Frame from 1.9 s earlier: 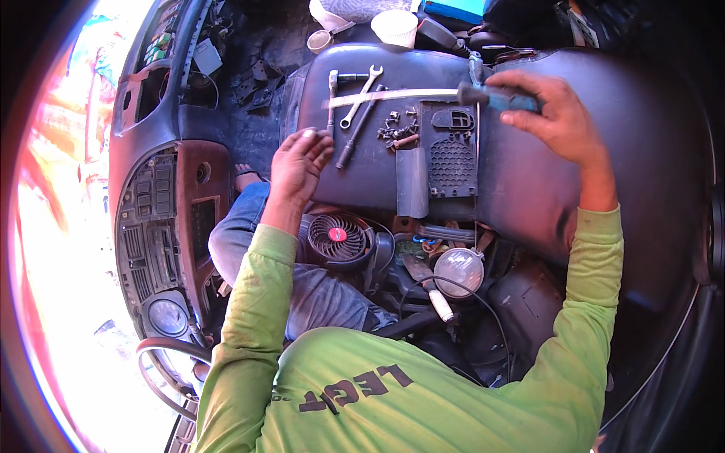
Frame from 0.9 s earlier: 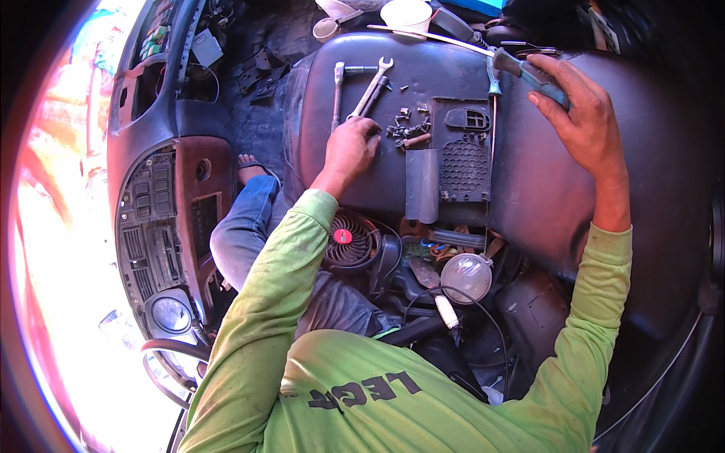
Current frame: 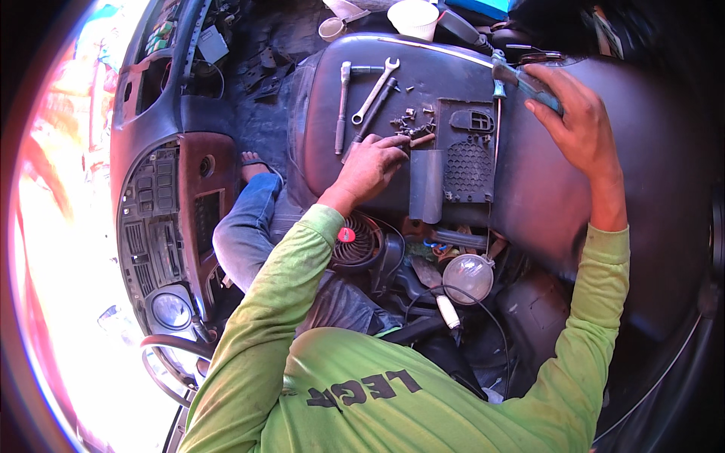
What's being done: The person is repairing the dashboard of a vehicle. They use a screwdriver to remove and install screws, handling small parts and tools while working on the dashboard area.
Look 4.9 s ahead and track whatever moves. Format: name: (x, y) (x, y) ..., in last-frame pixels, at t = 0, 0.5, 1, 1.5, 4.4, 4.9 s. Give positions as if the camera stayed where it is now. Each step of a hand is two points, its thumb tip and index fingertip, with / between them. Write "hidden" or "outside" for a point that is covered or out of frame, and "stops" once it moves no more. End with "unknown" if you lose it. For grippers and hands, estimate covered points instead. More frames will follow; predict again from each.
long screwdriver with teal and black handle: (478, 61) (482, 62) (482, 64) (484, 65) (532, 62) (311, 129)
small dark screw: hidden hidden (393, 141) hidden hidden (200, 170)
left hand: (394, 166)/(400, 157) (388, 159)/(391, 150) (386, 165)/(389, 157) (390, 178)/(387, 167) (173, 193)/(171, 187) (194, 176)/(198, 166)
right hand: (534, 99)/(531, 68) (534, 99)/(530, 67) (532, 100)/(529, 69) (541, 103)/(534, 72) (596, 113)/(591, 88) (382, 146)/(369, 114)

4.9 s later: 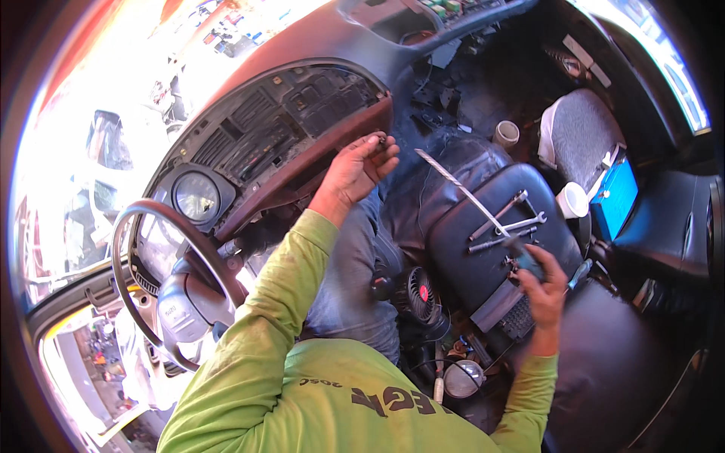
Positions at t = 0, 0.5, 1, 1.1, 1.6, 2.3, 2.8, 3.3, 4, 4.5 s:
long screwdriver with teal and black handle: (491, 219) (460, 191) (452, 174) (448, 164) (441, 135) (444, 135) (437, 134) (434, 136) (433, 123) (430, 126)
small dark screw: (382, 140) (376, 128) (376, 109) (379, 101) (378, 95) (385, 95) stops
left hand: (372, 137)/(383, 136) (368, 125)/(378, 123) (369, 111)/(382, 109) (370, 102)/(384, 100) (373, 101)/(381, 95) (377, 98)/(383, 94) stops
right hand: (523, 275)/(530, 250) (494, 238)/(500, 216) (486, 217)/(489, 197) (478, 207)/(481, 189) (475, 164)/(477, 149) (477, 171)/(489, 154) (474, 160)/(482, 153) (483, 153)/(471, 154) (477, 161)/(484, 136) (474, 154)/(480, 145)

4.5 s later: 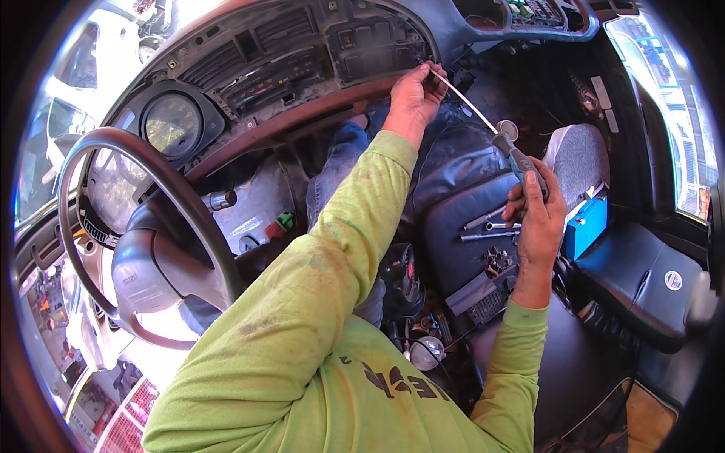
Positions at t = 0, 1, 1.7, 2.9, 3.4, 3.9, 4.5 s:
left hand: (421, 64)/(431, 64) (431, 65)/(437, 63) (430, 63)/(436, 64) (433, 61)/(438, 64) (426, 63)/(434, 64) (442, 68)/(443, 66) (417, 61)/(430, 62)
right hand: (526, 173)/(525, 162) (533, 172)/(525, 163) (522, 169)/(524, 154) (528, 152)/(523, 145) (541, 154)/(530, 140) (510, 178)/(518, 153) (526, 164)/(542, 146)

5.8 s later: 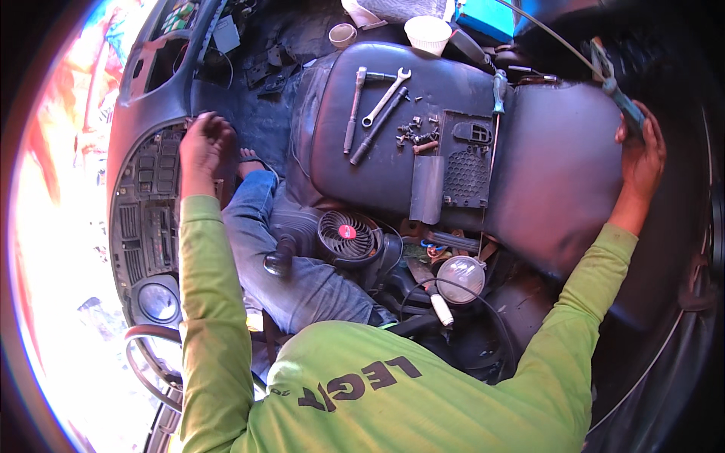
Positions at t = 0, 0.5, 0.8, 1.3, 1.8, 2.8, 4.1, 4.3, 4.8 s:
long screwdriver with teal and black handle: (589, 65) (603, 74) (613, 77) (608, 74) (611, 75) (603, 74) (593, 72) stops
left hand: (207, 116)/(215, 114) (381, 151)/(376, 140) (396, 132)/(396, 120) (392, 146)/(393, 133) (394, 128)/(401, 114) (423, 123)/(426, 114) (386, 144)/(386, 139) (402, 142)/(404, 134) (407, 155)/(407, 139)
right hand: (649, 125)/(634, 103) (655, 123)/(644, 103) (662, 131)/(650, 111) (659, 128)/(648, 109) (660, 131)/(650, 111) (652, 126)/(645, 110) (644, 120)/(638, 104) (641, 118)/(636, 100) (639, 116)/(634, 100)

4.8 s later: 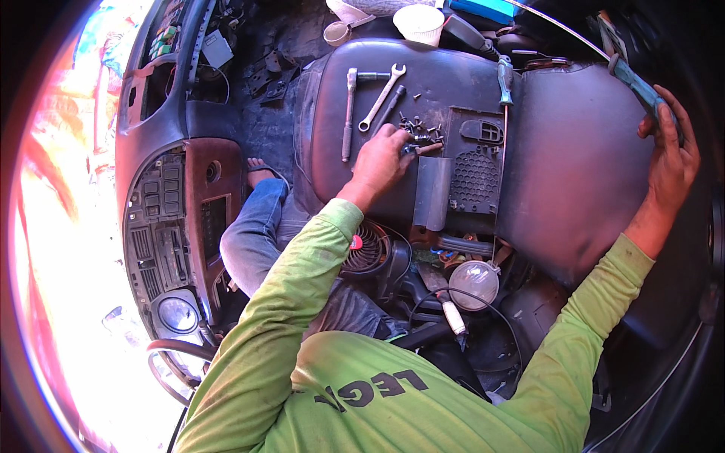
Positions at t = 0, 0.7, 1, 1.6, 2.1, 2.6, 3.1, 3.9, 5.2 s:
long screwdriver with teal and black handle: (602, 53) (600, 53) (601, 54) (594, 51) (592, 55) (592, 53) (590, 54) (588, 57) (187, 124)
small dark screw: hidden hidden hidden (371, 125) (328, 133) (356, 154) (379, 155) (354, 140) hidden
left hand: (411, 157)/(410, 140) (423, 151)/(424, 140) (435, 143)/(427, 131) (357, 125)/(369, 119) (315, 131)/(327, 133) (349, 146)/(354, 153) (371, 154)/(377, 148) (342, 140)/(353, 139) (172, 182)/(170, 175)
right hand: (661, 105)/(654, 84) (658, 102)/(652, 83) (656, 102)/(650, 83) (654, 101)/(648, 83) (653, 100)/(647, 85) (652, 99)/(646, 83) (651, 99)/(645, 81) (649, 99)/(643, 81) (190, 169)/(192, 151)

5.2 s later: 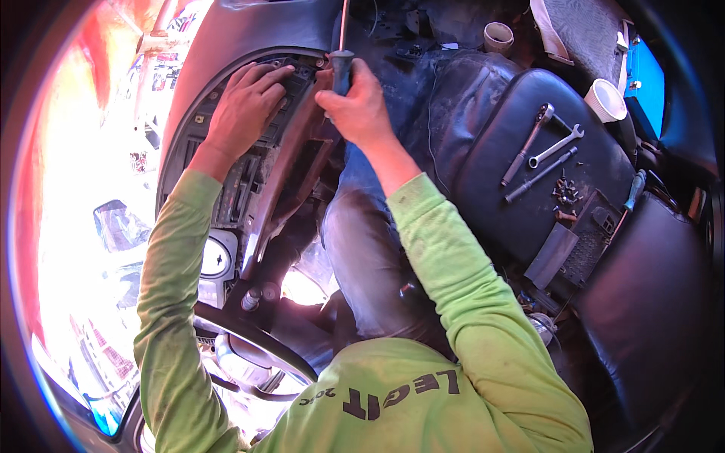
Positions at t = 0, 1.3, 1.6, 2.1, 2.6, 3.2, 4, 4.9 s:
long screwdriver with teal and black handle: (343, 36) (322, 49) (310, 35) (330, 29) (333, 26) (315, 30) (286, 40) (311, 49)
left hand: (279, 96)/(279, 87) (274, 101)/(269, 96) (273, 100)/(268, 95) (279, 78)/(281, 69) (283, 75)/(283, 69) (222, 108)/(223, 92) (266, 116)/(266, 111) (279, 109)/(282, 98)
right hand: (320, 93)/(330, 72) (318, 91)/(323, 75) (315, 63)/(328, 43) (314, 72)/(328, 47) (321, 67)/(330, 50) (316, 74)/(312, 63) (303, 67)/(315, 48) (316, 88)/(313, 73)

